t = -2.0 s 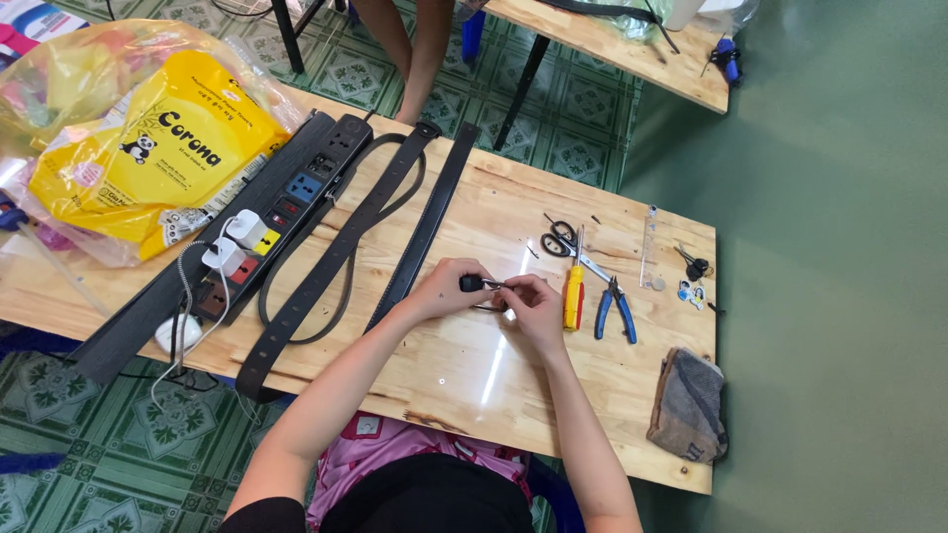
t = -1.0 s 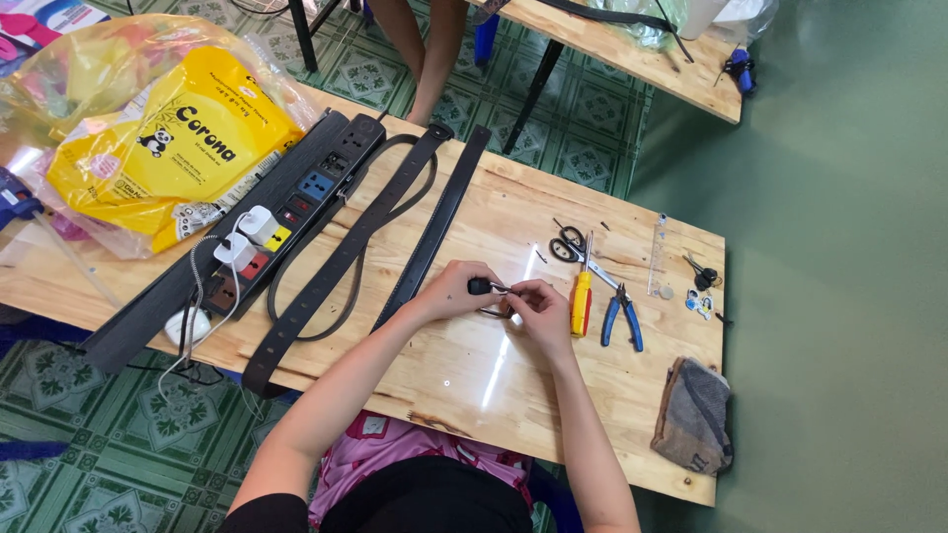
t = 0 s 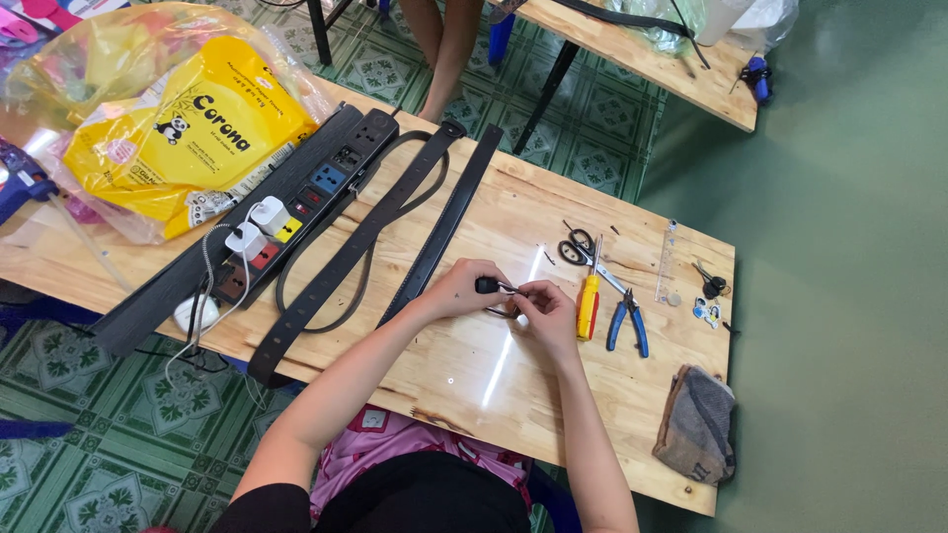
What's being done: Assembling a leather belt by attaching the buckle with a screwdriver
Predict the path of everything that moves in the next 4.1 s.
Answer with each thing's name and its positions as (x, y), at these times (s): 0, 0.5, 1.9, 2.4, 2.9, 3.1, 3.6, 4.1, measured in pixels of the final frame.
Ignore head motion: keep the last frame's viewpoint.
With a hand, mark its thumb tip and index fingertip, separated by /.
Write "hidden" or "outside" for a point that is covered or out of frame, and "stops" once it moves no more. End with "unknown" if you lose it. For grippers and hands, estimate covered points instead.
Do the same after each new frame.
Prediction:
metal belt buckle: (507, 301) (506, 300) (515, 299) (522, 296) (519, 288) (518, 281) (519, 281) (513, 270)
small black leather tab: (486, 284) (487, 284) (487, 281) (492, 275) (487, 268) (484, 264) stops
left hand: (506, 301)/(509, 289) (505, 302)/(507, 288) (509, 299)/(511, 282) (507, 291)/(513, 272) (503, 283)/(507, 265) (503, 275)/(503, 259) (505, 281)/(505, 262) (503, 272)/(501, 255)
right hand: (511, 298)/(519, 288) (512, 298)/(520, 288) (523, 294)/(531, 276) (534, 290)/(542, 274) (531, 294)/(536, 273) (530, 288)/(537, 267) (527, 283)/(540, 274) (512, 290)/(522, 275)

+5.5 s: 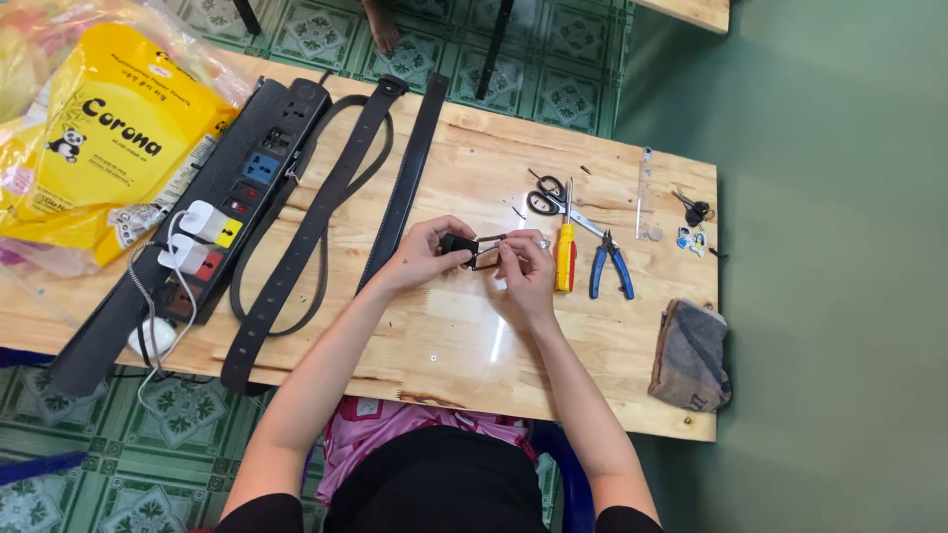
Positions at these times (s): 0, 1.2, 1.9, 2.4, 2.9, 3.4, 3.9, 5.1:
right hand: (502, 244)/(497, 243) (497, 246)/(500, 243) (498, 254)/(497, 246) (490, 261)/(490, 252) (496, 255)/(491, 246) (501, 245)/(495, 245) stops

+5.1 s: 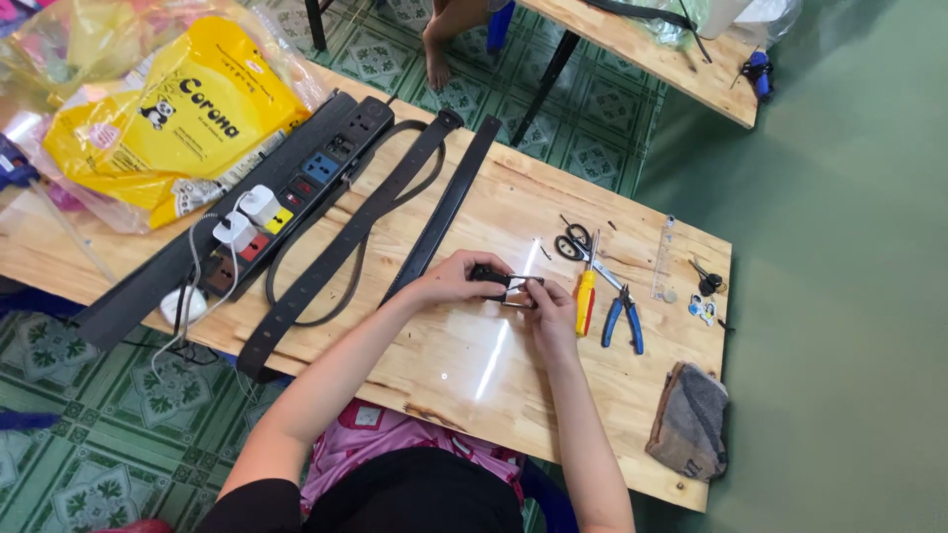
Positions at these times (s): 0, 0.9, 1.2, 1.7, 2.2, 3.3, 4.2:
small black leather tab: (489, 275) (480, 268) (479, 262) (480, 261) (487, 258) (486, 256) (486, 265)
left hand: (505, 290)/(513, 270) (498, 277)/(506, 259) (495, 268)/(500, 252) (497, 268)/(502, 249) (500, 268)/(507, 248) (498, 264)/(504, 248) (504, 282)/(507, 262)
right hand: (529, 281)/(529, 284) (517, 293)/(532, 272) (508, 295)/(528, 271) (523, 288)/(539, 271) (525, 284)/(540, 266) (519, 289)/(538, 258) (521, 294)/(540, 257)

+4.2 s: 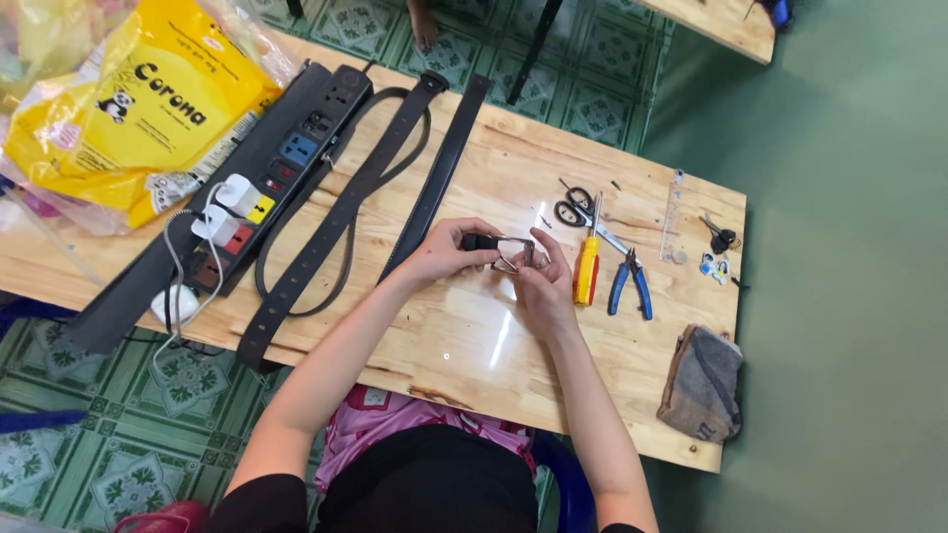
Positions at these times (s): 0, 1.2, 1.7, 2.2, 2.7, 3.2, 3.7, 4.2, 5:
metal belt buckle: (514, 255) (514, 260) (510, 261) (511, 261) (542, 248) (525, 250) (514, 255) (505, 254) (538, 244)
small black leather tab: (478, 241) (479, 248) (482, 240) (480, 238) (529, 230) (511, 242) (499, 260) (491, 262) (499, 260)
black belt keeper loop: hidden hidden hidden hidden (463, 226) (491, 238) hidden hidden (492, 240)
left hand: (499, 257)/(500, 236) (501, 265)/(504, 246) (498, 251)/(503, 228) (497, 247)/(500, 223) (479, 242)/(493, 209) (504, 250)/(509, 229) (502, 255)/(509, 233) (496, 256)/(500, 230) (487, 231)/(508, 226)
right hand: (516, 270)/(535, 229) (519, 258)/(532, 243) (518, 257)/(521, 248) (518, 258)/(521, 260) (552, 249)/(552, 249) (534, 255)/(534, 252) (517, 258)/(519, 254) (505, 268)/(516, 246) (548, 258)/(561, 238)

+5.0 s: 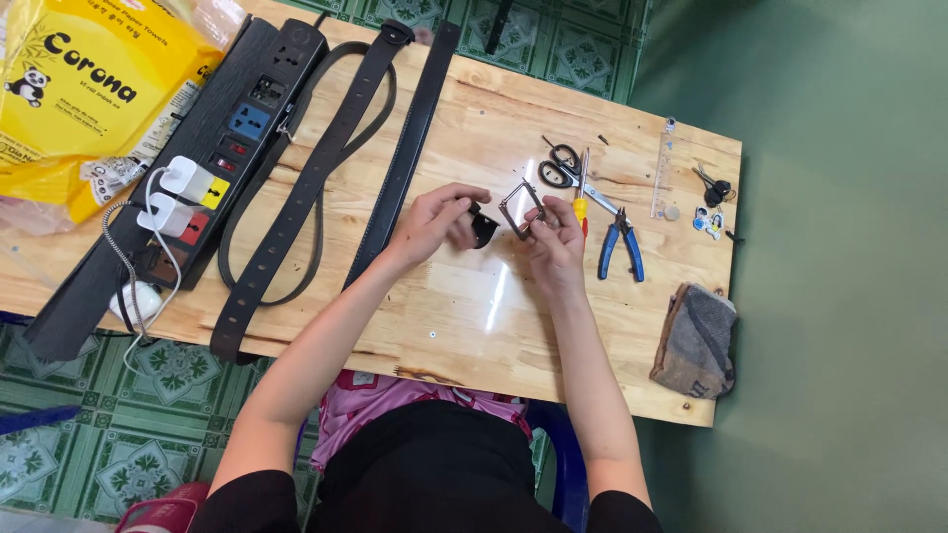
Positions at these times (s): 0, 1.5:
metal belt buckle: (523, 209) (504, 208)
left hand: (466, 200)/(489, 192) (475, 220)/(482, 190)
right hand: (535, 223)/(547, 201) (515, 223)/(518, 218)

